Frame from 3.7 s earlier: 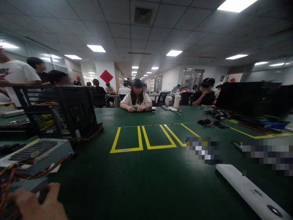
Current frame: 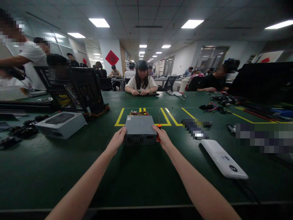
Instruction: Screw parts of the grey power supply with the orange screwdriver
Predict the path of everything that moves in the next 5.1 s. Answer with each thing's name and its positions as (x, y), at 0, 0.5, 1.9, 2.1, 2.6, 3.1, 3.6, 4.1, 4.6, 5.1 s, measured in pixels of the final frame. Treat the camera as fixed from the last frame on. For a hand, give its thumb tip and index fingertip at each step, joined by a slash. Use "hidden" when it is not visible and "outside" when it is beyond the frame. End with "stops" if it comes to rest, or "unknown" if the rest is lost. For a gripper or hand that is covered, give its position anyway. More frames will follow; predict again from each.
grey power supply: (140, 130) (141, 120) (139, 131) stops
orange and black screwdriver: (159, 126) (163, 124) (162, 128) (162, 127) (163, 126) (160, 143) (152, 178) (152, 179) (154, 180) (158, 164)
left hand: (127, 128)/(127, 126) (127, 125)/(125, 117) (62, 186)/(67, 180) (74, 173)/(80, 168) (145, 145)/(146, 146) (148, 145)/(147, 143) (146, 145)/(146, 142) (147, 147)/(147, 143) (149, 148)/(150, 145) (150, 148)/(152, 147)
right hand: (153, 126)/(153, 132) (156, 123)/(154, 121) (154, 128)/(154, 128) (154, 128)/(154, 128) (157, 125)/(157, 127) (157, 146)/(155, 144) (151, 179)/(145, 182) (152, 179)/(146, 182) (156, 178)/(149, 181) (159, 164)/(154, 164)

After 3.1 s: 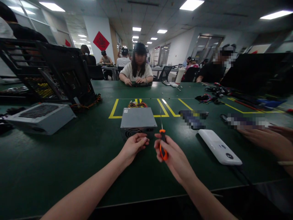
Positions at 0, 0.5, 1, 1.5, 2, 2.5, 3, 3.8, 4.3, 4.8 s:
grey power supply: (138, 122) (138, 122) (138, 122) (138, 122) (138, 122) (138, 122) (138, 122) (138, 122) (135, 118) (130, 118)
orange and black screwdriver: (163, 136) (154, 174) (154, 174) (157, 176) (161, 159) (160, 155) (161, 153) (167, 146) (157, 144) (149, 143)
left hand: (148, 138)/(146, 136) (146, 138)/(145, 135) (147, 140)/(147, 136) (149, 141)/(150, 138) (151, 141)/(152, 140) (151, 141)/(152, 140) (150, 142)/(152, 140) (143, 138)/(147, 135) (133, 127)/(140, 121) (129, 126)/(135, 121)
right hand: (160, 139)/(157, 137) (155, 175)/(147, 177) (155, 175)/(147, 177) (159, 174)/(151, 177) (162, 158)/(156, 158) (161, 154)/(156, 154) (162, 155)/(161, 151) (170, 155)/(171, 150) (155, 159)/(153, 154) (147, 157)/(145, 152)

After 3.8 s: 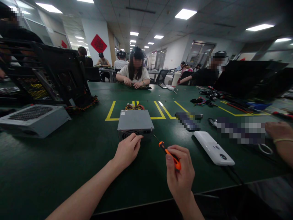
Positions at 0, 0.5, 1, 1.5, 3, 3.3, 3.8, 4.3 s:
grey power supply: (135, 124) (132, 121) (127, 120) stops
orange and black screwdriver: (164, 148) (154, 146) (147, 145) (147, 145) stops
left hand: (140, 141)/(144, 137) (130, 130)/(137, 123) (126, 129)/(132, 123) (126, 130)/(132, 123) (134, 131)/(132, 123) (133, 131)/(132, 124) stops
right hand: (167, 157)/(167, 152) (153, 161)/(150, 157) (144, 160)/(142, 154) (145, 159)/(145, 154) (146, 159)/(146, 155) (145, 161)/(146, 155) (144, 161)/(142, 154) (144, 160)/(143, 152)

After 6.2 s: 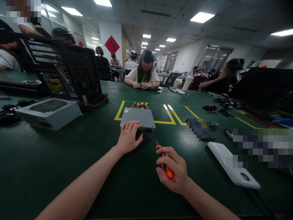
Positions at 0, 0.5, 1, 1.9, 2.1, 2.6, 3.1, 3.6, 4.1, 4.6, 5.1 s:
left hand: (141, 134)/(142, 126) (141, 134)/(142, 126) (141, 134)/(142, 126) (149, 142)/(150, 134) (149, 143)/(151, 134) (148, 143)/(152, 134) (148, 143)/(153, 133) (148, 142)/(151, 132) (148, 143)/(152, 133) (145, 139)/(149, 136) (146, 139)/(150, 133)
right hand: (159, 168)/(159, 165) (159, 167)/(157, 162) (159, 168)/(159, 160) (160, 167)/(158, 162) (160, 167)/(159, 156) (160, 168)/(161, 163) (160, 166)/(160, 162) (161, 167)/(160, 159) (160, 167)/(160, 160) (161, 163)/(162, 162) (164, 161)/(163, 155)

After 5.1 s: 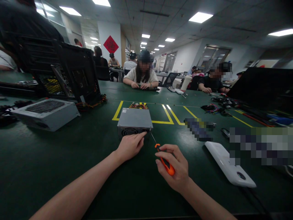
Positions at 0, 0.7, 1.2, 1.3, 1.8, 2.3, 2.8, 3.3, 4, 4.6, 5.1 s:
orange and black screwdriver: (160, 151) (161, 150) (160, 150) (160, 150) (157, 152) (151, 149) (151, 151) (150, 152) stops
left hand: (143, 140)/(147, 133) (144, 142)/(149, 134) (144, 143)/(150, 132) (144, 143)/(150, 133) (145, 143)/(150, 136) (145, 145)/(147, 144) (146, 146)/(148, 143) (145, 147)/(149, 143) (145, 147)/(149, 143) (143, 140)/(147, 142) (145, 135)/(145, 141)
right hand: (160, 161)/(159, 155) (162, 163)/(161, 160) (161, 163)/(159, 160) (161, 163)/(159, 160) (160, 166)/(157, 162) (154, 163)/(150, 161) (153, 163)/(152, 160) (148, 167)/(146, 164) (148, 168)/(146, 165) (148, 169)/(148, 161) (146, 170)/(145, 168)

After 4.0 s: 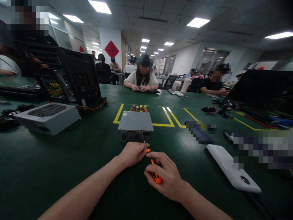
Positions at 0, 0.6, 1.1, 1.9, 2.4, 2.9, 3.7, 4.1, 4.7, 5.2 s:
left hand: (146, 150)/(150, 147) (144, 144)/(147, 145) (145, 139)/(145, 144) (146, 138)/(146, 144) (145, 138)/(146, 144) (146, 138)/(147, 143) (143, 142)/(142, 148) (139, 136)/(142, 127) (138, 136)/(143, 128) (137, 136)/(142, 128)
right hand: (149, 173)/(147, 169) (149, 173)/(149, 165) (148, 175)/(147, 173) (146, 175)/(145, 167) (149, 173)/(144, 168) (149, 173)/(146, 166) (151, 174)/(145, 168) (151, 174)/(147, 170) (149, 175)/(145, 168) (150, 178)/(145, 178)

